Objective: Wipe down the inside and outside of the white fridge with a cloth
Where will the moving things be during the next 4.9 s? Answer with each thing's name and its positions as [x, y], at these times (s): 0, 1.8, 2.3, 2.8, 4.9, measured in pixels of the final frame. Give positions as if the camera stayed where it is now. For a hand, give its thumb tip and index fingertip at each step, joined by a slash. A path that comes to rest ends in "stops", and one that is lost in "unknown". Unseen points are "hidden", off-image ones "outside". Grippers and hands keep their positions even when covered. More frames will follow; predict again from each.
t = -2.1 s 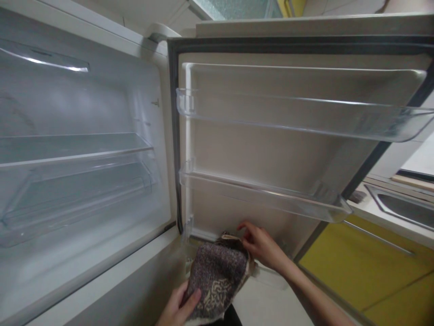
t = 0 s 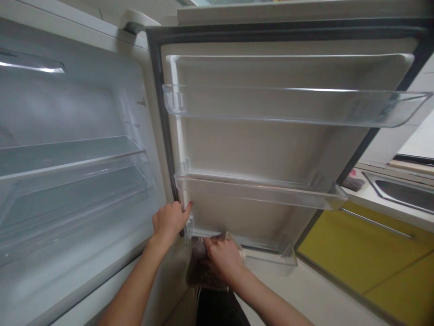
brown patterned cloth with cream edging: [209, 264] hidden hidden [335, 62] [251, 68]

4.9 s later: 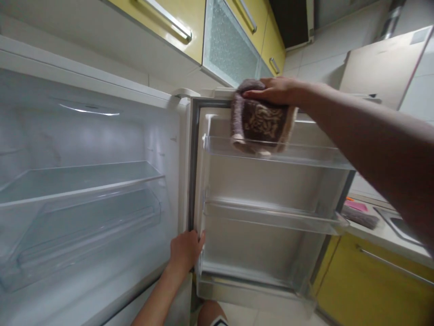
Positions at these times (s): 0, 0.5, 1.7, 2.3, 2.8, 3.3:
brown patterned cloth with cream edging: [261, 118] [240, 114] [347, 126] [246, 119] [337, 123] [241, 115]
right hand: [241, 94]/[256, 93] [233, 112]/[228, 86] [341, 106]/[344, 95] [230, 113]/[234, 90] [333, 101]/[334, 97] [224, 120]/[220, 95]

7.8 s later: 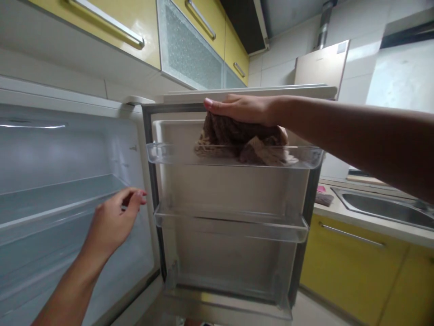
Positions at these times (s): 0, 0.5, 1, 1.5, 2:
brown patterned cloth with cream edging: [244, 139] [219, 65] [207, 78] [241, 135] [236, 161]
left hand: [144, 195]/[145, 199] [210, 107]/[203, 117] [148, 46]/[147, 39] [176, 113]/[180, 116] [216, 161]/[202, 151]

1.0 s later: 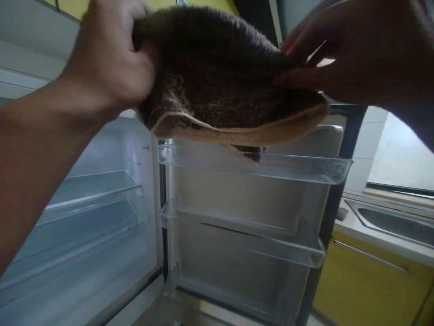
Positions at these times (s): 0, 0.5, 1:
brown patterned cloth with cream edging: [224, 83] [254, 141] [248, 168]
left hand: [170, 53]/[168, 45] [190, 116]/[193, 119] [228, 166]/[213, 155]
right hand: [274, 78]/[279, 71] [291, 130]/[282, 110] [270, 182]/[273, 162]

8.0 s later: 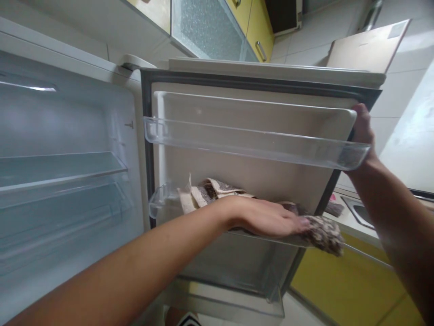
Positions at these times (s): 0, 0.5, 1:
brown patterned cloth with cream edging: [261, 216] [194, 194] [251, 212]
left hand: [307, 226]/[300, 229] [235, 204]/[212, 218] [285, 225]/[281, 220]

